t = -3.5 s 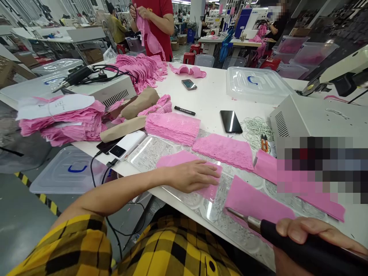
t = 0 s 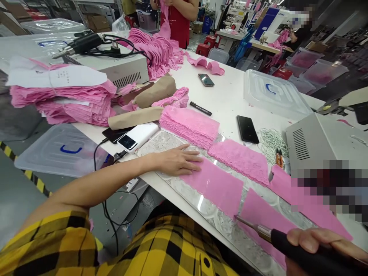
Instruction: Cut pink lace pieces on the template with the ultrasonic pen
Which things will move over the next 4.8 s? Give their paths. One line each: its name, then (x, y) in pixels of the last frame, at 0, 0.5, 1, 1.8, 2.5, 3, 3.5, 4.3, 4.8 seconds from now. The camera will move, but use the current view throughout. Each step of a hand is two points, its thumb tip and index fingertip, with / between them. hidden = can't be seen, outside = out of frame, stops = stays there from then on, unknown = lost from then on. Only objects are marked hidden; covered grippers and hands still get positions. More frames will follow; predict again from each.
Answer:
black ultrasonic cutting pen: hidden hidden hidden (218, 174) (228, 168) (226, 167) (223, 171) (349, 211) outside
left hand: (192, 174)/(201, 172) (170, 160)/(187, 168) (169, 162)/(186, 169) (170, 164)/(186, 169) (165, 160)/(176, 169) (166, 161)/(177, 169) (166, 161)/(181, 168) (194, 176)/(204, 179) (232, 209)/(239, 197)

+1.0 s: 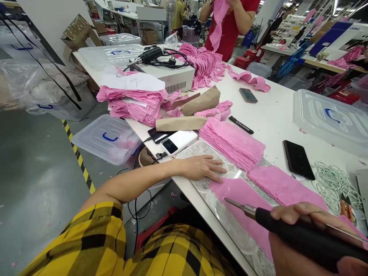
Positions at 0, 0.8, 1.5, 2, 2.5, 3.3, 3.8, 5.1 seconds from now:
black ultrasonic cutting pen: hidden (288, 209) (301, 205) (299, 203) (296, 206) outside outside outside
left hand: (203, 172)/(221, 185) (204, 174)/(220, 184) (200, 169)/(211, 181) (201, 170)/(212, 181) (201, 169)/(216, 181) (234, 196)/(246, 202) (275, 248)/(286, 237) (276, 253)/(280, 235)

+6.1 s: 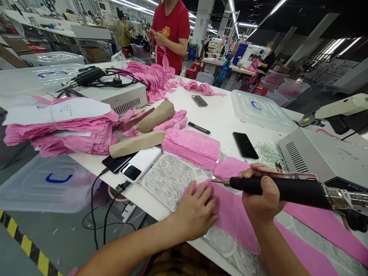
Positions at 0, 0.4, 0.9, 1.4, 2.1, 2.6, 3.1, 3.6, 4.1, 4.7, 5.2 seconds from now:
black ultrasonic cutting pen: (276, 189) (275, 187) (274, 187) (271, 186) (265, 188) (259, 190) (255, 190) (250, 190) (248, 196) (320, 208) (316, 207)
left hand: (221, 216)/(217, 197) (221, 218)/(218, 198) (221, 219)/(217, 199) (222, 220)/(218, 198) (188, 215)/(192, 201) (187, 217)/(192, 202) (186, 219)/(191, 204) (185, 221)/(190, 208) (185, 223)/(191, 208) (184, 208)/(192, 198) (204, 203)/(211, 195)
right hand: (262, 178)/(259, 171) (261, 176)/(258, 170) (261, 176)/(258, 170) (255, 175)/(253, 173) (252, 177)/(249, 176) (246, 180)/(243, 176) (241, 180)/(239, 176) (235, 180)/(232, 179) (231, 185)/(228, 179) (302, 194)/(295, 186) (296, 192)/(292, 187)

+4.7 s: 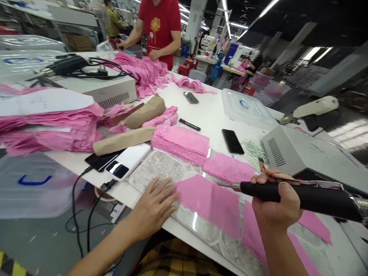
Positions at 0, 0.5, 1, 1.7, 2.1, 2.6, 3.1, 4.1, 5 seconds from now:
black ultrasonic cutting pen: (293, 196) (290, 196) (279, 192) (296, 196) (308, 205) (316, 206) (350, 235) (350, 236) (352, 233)
left hand: (173, 204)/(181, 194) (193, 198)/(199, 190) (191, 198)/(198, 192) (192, 197)/(198, 191) (192, 197)/(198, 191) (191, 196)/(199, 191) (226, 230)/(232, 216) (250, 244)/(248, 220) (247, 247)/(247, 227)
right hand: (279, 184)/(274, 178) (274, 183)/(271, 178) (267, 181)/(263, 176) (279, 183)/(276, 180) (289, 191)/(287, 188) (298, 192)/(293, 188) (328, 221)/(320, 211) (330, 221)/(319, 210) (325, 215)/(317, 210)

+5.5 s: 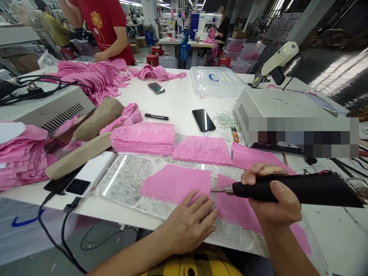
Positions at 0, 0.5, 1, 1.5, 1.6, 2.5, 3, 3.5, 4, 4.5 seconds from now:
black ultrasonic cutting pen: (287, 189) (306, 190) (291, 193) (290, 191) (294, 191) (310, 178) outside outside outside (313, 184)
left hand: (215, 227)/(218, 211) (216, 228)/(218, 212) (215, 227)/(218, 211) (216, 227)/(218, 211) (217, 226)/(219, 212) (230, 214)/(231, 200) (231, 209)/(234, 197) (230, 209)/(235, 198) (235, 214)/(235, 199) (236, 216)/(234, 199)
right hand: (274, 183)/(262, 176) (284, 182)/(273, 175) (272, 185)/(263, 178) (269, 184)/(261, 179) (276, 184)/(268, 178) (290, 168)/(284, 162) outside outside outside (295, 174)/(288, 165)

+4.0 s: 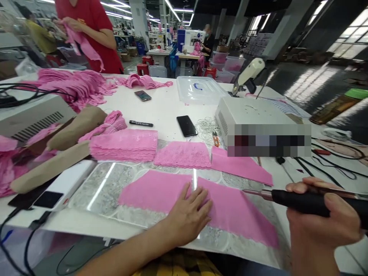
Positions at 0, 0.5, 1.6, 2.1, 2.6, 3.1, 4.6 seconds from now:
black ultrasonic cutting pen: (325, 205) (264, 181) (300, 183) (359, 222) (346, 215) outside outside
left hand: (211, 216)/(212, 202) (212, 218)/(211, 201) (210, 213)/(211, 200) (208, 211)/(213, 201) stops
right hand: (321, 196)/(313, 190) (251, 173)/(247, 165) (283, 173)/(276, 167) (340, 208)/(329, 197) (324, 200)/(316, 193) (349, 214)/(338, 205) outside/(359, 228)

